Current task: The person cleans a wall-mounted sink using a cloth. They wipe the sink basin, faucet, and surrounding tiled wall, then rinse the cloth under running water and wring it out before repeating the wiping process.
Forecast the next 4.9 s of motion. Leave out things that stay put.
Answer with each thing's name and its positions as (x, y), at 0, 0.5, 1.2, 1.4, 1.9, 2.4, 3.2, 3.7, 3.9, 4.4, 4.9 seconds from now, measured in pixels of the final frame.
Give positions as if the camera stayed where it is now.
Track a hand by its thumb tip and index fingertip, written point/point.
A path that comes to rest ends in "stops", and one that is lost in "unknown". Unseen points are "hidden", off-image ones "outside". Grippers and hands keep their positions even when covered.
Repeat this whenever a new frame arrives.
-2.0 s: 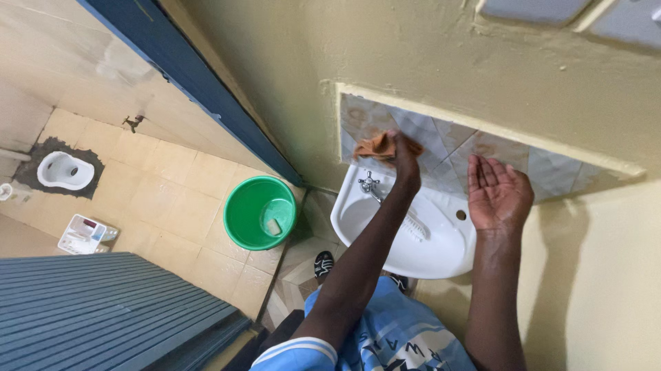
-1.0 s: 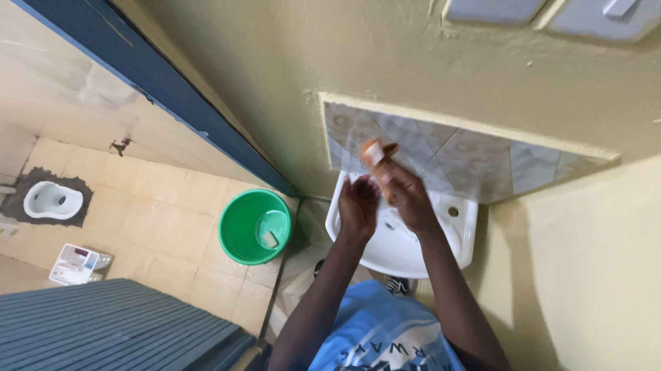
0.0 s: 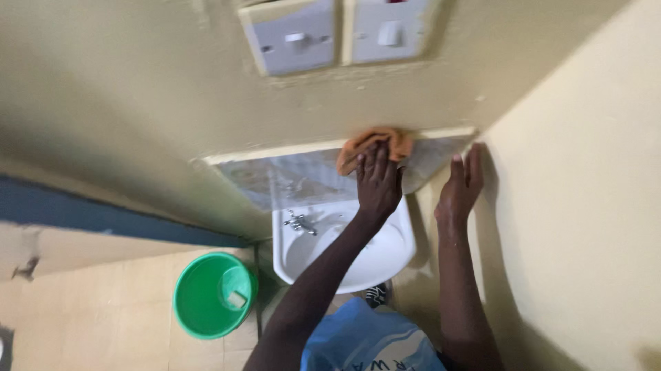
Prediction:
orange cloth: (374, 145) (440, 145) (364, 172) (306, 170) (348, 169) (234, 193) (219, 190) (241, 212) (256, 214) (322, 193) (343, 207)
left hand: (402, 169)/(394, 148) (427, 169)/(440, 155) (361, 190)/(360, 183) (326, 184)/(316, 176) (358, 189)/(363, 175) (257, 191)/(227, 197) (252, 183)/(221, 192) (242, 209)/(247, 204) (256, 203)/(261, 189) (309, 190)/(320, 175) (337, 185)/(349, 173)
right hand: (455, 156)/(475, 145) (484, 144)/(469, 136) (404, 157)/(424, 132) (399, 169)/(419, 134) (382, 178)/(398, 141) (373, 185)/(389, 148) (351, 190)/(357, 153) (352, 189)/(356, 151) (354, 190)/(356, 152) (414, 204)/(428, 172) (430, 223)/(442, 199)

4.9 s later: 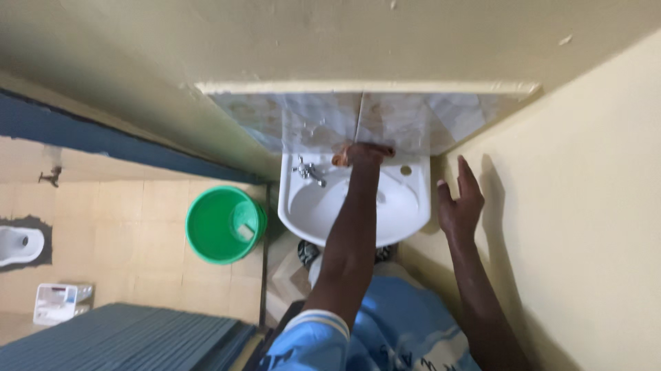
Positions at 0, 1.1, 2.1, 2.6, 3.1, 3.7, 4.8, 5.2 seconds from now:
orange cloth: (353, 153) (335, 189) (344, 198) (332, 212) (335, 215) (334, 206) (328, 197) (332, 197)
chrome cross-shaped tap handle: (304, 168) (304, 168) (308, 175) (316, 177) stops
left hand: (350, 127)/(365, 115) (320, 177)/(325, 177) (301, 175)/(310, 179) (331, 217)/(333, 215) (297, 211)/(299, 210) (339, 211)/(344, 208) (329, 220)/(328, 203) (330, 208)/(327, 205)
right hand: (442, 182)/(461, 157) (343, 191)/(340, 185) (348, 198)/(346, 200) (335, 226)/(333, 223) (353, 201)/(353, 197) (344, 237)/(341, 227) (348, 226)/(346, 198) (353, 217)/(349, 207)

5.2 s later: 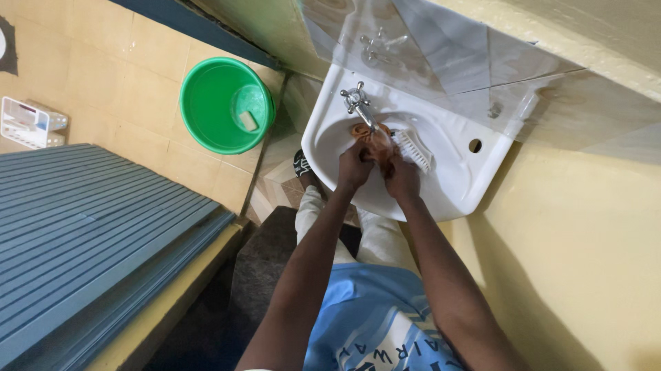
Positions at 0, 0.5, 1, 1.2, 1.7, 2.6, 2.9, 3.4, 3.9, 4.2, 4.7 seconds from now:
orange cloth: (376, 143) (373, 143) (387, 152) (374, 152) (378, 146) (387, 154) (369, 152) (363, 149) (374, 140) (366, 141) (372, 144)
left hand: (371, 159)/(368, 153) (383, 149)/(387, 160) (373, 167)/(377, 162) (370, 147)/(370, 136) (386, 160)/(373, 149) (373, 140)/(369, 139) (370, 149)/(362, 125) (355, 141)/(349, 132) (352, 139)/(350, 139) (371, 146)/(371, 158) (368, 154)/(369, 142)
right hand: (389, 175)/(390, 162) (390, 142)/(387, 140) (390, 135)/(389, 122) (380, 143)/(371, 139) (393, 141)/(377, 140) (401, 133)/(401, 136) (380, 141)/(380, 141) (378, 147)/(388, 145) (388, 129)/(394, 129) (373, 135)/(366, 140) (374, 138)/(366, 133)

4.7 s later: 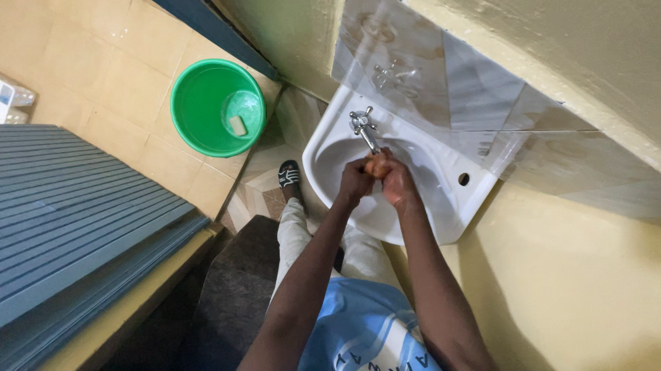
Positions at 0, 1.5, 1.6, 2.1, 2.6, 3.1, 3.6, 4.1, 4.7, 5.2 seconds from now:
orange cloth: (378, 166) (380, 169) (374, 169) (374, 166) (364, 166) (367, 160) (367, 179) (372, 164) (373, 171) (384, 178)
left hand: (371, 175)/(374, 164) (367, 156)/(365, 162) (364, 155)/(362, 150) (375, 154)/(374, 145) (353, 149)/(357, 153) (368, 159)/(367, 150) (348, 175)/(343, 168) (367, 163)/(364, 159) (360, 192)/(362, 170) (377, 197)/(369, 200)
right hand: (381, 161)/(374, 154) (402, 152)/(394, 161) (397, 162)/(401, 152) (380, 153)/(378, 141) (378, 170)/(374, 166) (381, 165)/(376, 160) (381, 147)/(372, 147) (383, 161)/(373, 155) (378, 153)/(374, 153) (395, 159)/(387, 169)

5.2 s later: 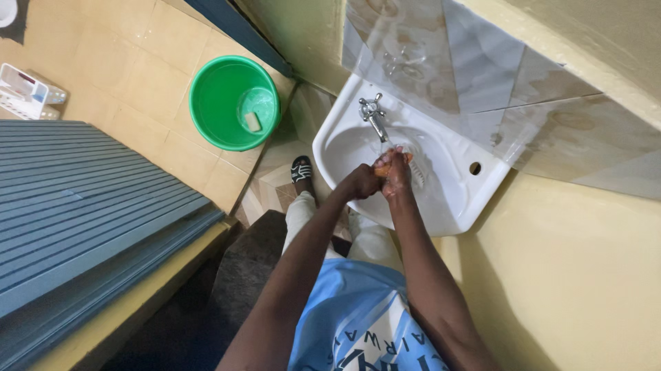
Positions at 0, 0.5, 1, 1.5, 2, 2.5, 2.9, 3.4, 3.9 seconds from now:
orange cloth: (387, 165) (386, 154) (392, 150) (381, 159) (385, 160) (385, 173) (390, 186) (409, 176) (420, 186)
chrome cross-shaped tap handle: (370, 107) (370, 107) (373, 108) (373, 115) (377, 113) (379, 120) stops
left hand: (380, 185)/(373, 188) (363, 161)/(367, 147) (384, 114)/(372, 105) (379, 123)/(379, 123) (377, 119)/(378, 117) (381, 165)/(378, 149) (377, 170)/(379, 164) (409, 184)/(413, 174) (403, 181)/(394, 168)
right hand: (398, 146)/(390, 156) (413, 144)/(396, 138) (380, 146)/(384, 137) (378, 149)/(383, 140) (383, 150)/(386, 142) (408, 163)/(393, 156) (430, 183)/(417, 175) (420, 183)/(415, 173) (448, 188)/(456, 179)

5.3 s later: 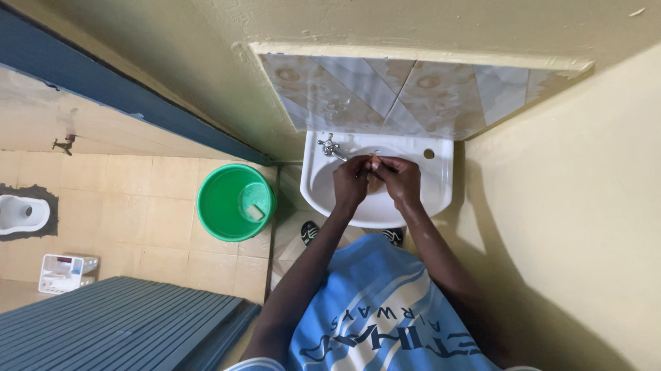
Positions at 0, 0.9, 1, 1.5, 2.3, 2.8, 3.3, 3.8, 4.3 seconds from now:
orange cloth: (374, 175) (365, 174) (364, 173) (369, 176) (366, 207) (367, 215) (365, 210) (366, 220) (371, 220)
left hand: (369, 164)/(369, 157) (363, 166)/(365, 160) (360, 165)/(362, 159) (348, 174)/(348, 166) (350, 222)/(350, 219) (345, 211)/(346, 207) (345, 224)/(349, 212) (347, 212)/(344, 211) (355, 211)/(352, 209)
right hand: (376, 165)/(374, 158) (380, 176)/(380, 159) (384, 173)/(386, 166) (388, 180)/(389, 174) (383, 226)/(385, 222) (388, 222)/(391, 216) (381, 225)/(383, 220) (383, 217)/(388, 215) (384, 214)/(385, 211)

